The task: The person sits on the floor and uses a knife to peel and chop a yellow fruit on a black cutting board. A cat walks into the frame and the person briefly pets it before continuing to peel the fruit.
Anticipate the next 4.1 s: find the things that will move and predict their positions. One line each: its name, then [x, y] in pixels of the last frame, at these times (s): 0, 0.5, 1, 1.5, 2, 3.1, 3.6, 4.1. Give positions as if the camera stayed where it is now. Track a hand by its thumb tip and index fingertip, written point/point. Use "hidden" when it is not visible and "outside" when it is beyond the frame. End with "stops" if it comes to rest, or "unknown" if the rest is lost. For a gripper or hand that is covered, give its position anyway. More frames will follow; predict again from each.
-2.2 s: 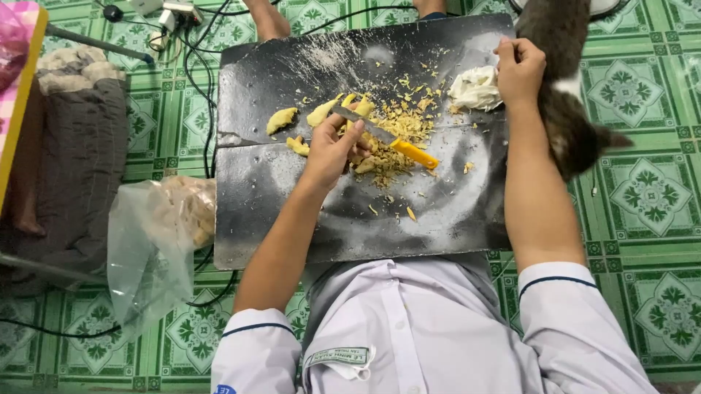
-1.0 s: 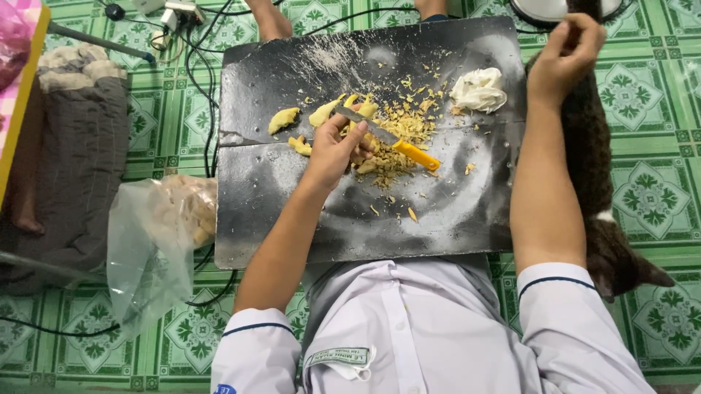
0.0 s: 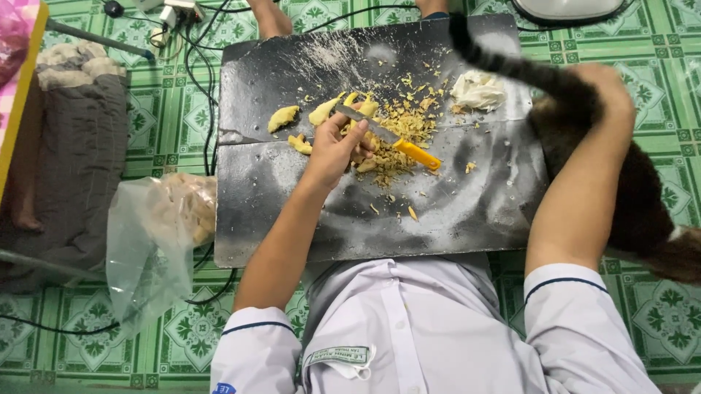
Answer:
right hand: [568, 76]/[565, 75] [545, 110]/[539, 110] [552, 77]/[546, 104] [543, 81]/[545, 104] [541, 79]/[530, 81] [542, 50]/[540, 41] [551, 30]/[547, 20] [538, 37]/[533, 27]

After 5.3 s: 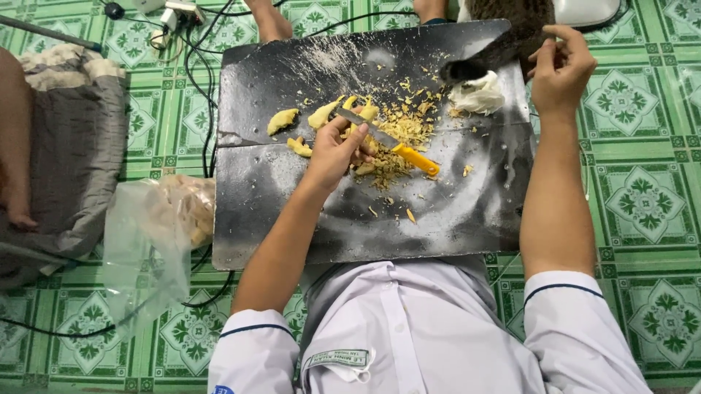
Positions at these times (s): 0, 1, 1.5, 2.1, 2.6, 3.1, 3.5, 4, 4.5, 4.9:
knife with yellow-orange handle: [392, 143] [391, 143] [391, 143] [392, 145] [391, 144] [391, 145] [388, 143] [379, 137] [391, 128] [389, 131]
elongated yellow fruit piece: [368, 114] [367, 113] [367, 112] [366, 116] [366, 116] [367, 116] [363, 113] [347, 105] [365, 103] [364, 107]
left hand: [365, 127]/[363, 108] [364, 128]/[362, 107] [365, 126]/[363, 113] [366, 130]/[367, 130] [366, 130]/[367, 118] [365, 130]/[365, 112] [361, 127]/[363, 113] [345, 120]/[346, 107] [361, 128]/[363, 112] [363, 132]/[362, 106]
right hand: [549, 40]/[546, 26] [546, 41]/[541, 30] [551, 36]/[555, 17] [544, 45]/[548, 26] [549, 43]/[549, 26] [548, 42]/[550, 26] [486, 76]/[484, 79] [401, 161]/[401, 140] [409, 142]/[405, 123] [404, 141]/[406, 127]

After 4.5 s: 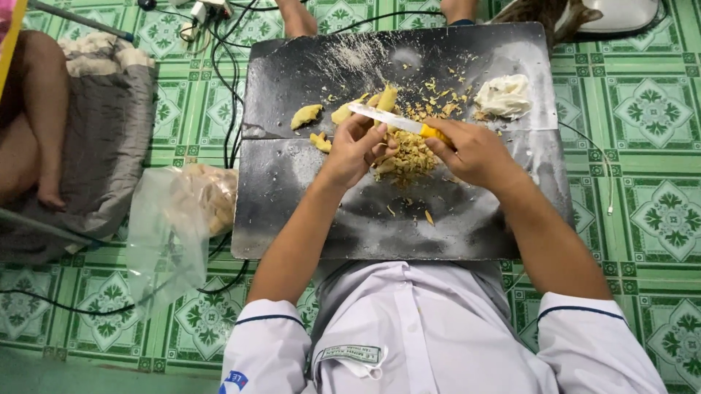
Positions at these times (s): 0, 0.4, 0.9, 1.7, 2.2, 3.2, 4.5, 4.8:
knife with yellow-orange handle: [413, 127] [410, 130] [425, 106] [421, 106] [416, 116] [442, 92] [445, 90] [410, 128]
curved yellow fruit wedge: [306, 115] [306, 115] [306, 115] [306, 115] [306, 115] [306, 115] [328, 91] [382, 112]
left hand: [382, 126]/[384, 110] [383, 130]/[384, 105] [386, 126]/[382, 99] [384, 121]/[378, 95] [378, 122]/[371, 97] [381, 121]/[377, 95] [334, 101]/[324, 88] [393, 125]/[384, 111]
right hand: [430, 143]/[426, 123] [425, 141]/[427, 127] [437, 129]/[442, 114] [433, 125]/[444, 110] [431, 126]/[436, 114] [451, 110]/[461, 100] [449, 107]/[457, 101] [428, 136]/[429, 125]

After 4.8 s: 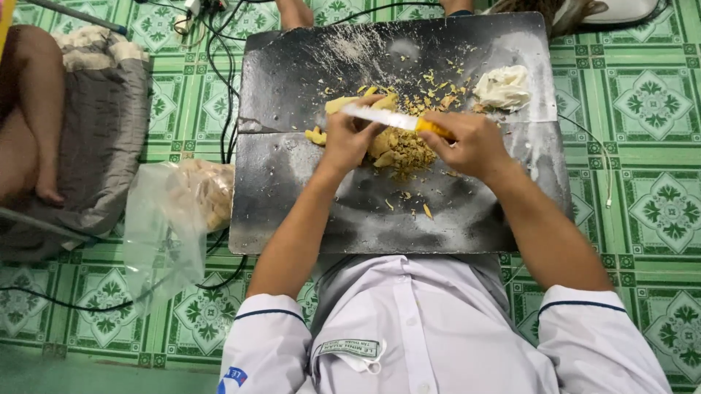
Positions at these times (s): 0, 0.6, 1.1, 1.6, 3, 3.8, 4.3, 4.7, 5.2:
knife with yellow-orange handle: [407, 123] [422, 101] [403, 120] [416, 105] [400, 120] [407, 118] [409, 103] [416, 108] [402, 127]
left hand: [390, 120]/[381, 106] [383, 114]/[376, 98] [375, 113]/[372, 96] [381, 114]/[377, 98] [374, 115]/[379, 100] stops

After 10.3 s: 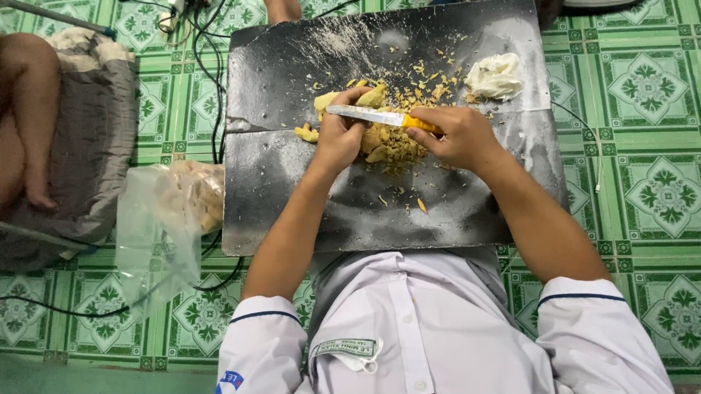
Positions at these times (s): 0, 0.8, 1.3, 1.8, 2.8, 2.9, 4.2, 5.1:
knife with yellow-orange handle: [395, 119] [395, 119] [394, 120] [394, 118] [395, 109] [395, 109] [406, 97] [405, 99]
left hand: [364, 120]/[371, 91] [363, 120]/[370, 92] [364, 119]/[370, 92] [363, 119]/[368, 92] [361, 110]/[362, 88] [359, 110]/[360, 88] [355, 102]/[360, 88] [359, 103]/[364, 88]
right hand: [411, 129]/[408, 115] [411, 129]/[409, 116] [412, 129]/[408, 116] [411, 130]/[408, 115] [412, 119]/[413, 105] [410, 119]/[413, 108] [421, 112]/[423, 101] [418, 114]/[420, 103]

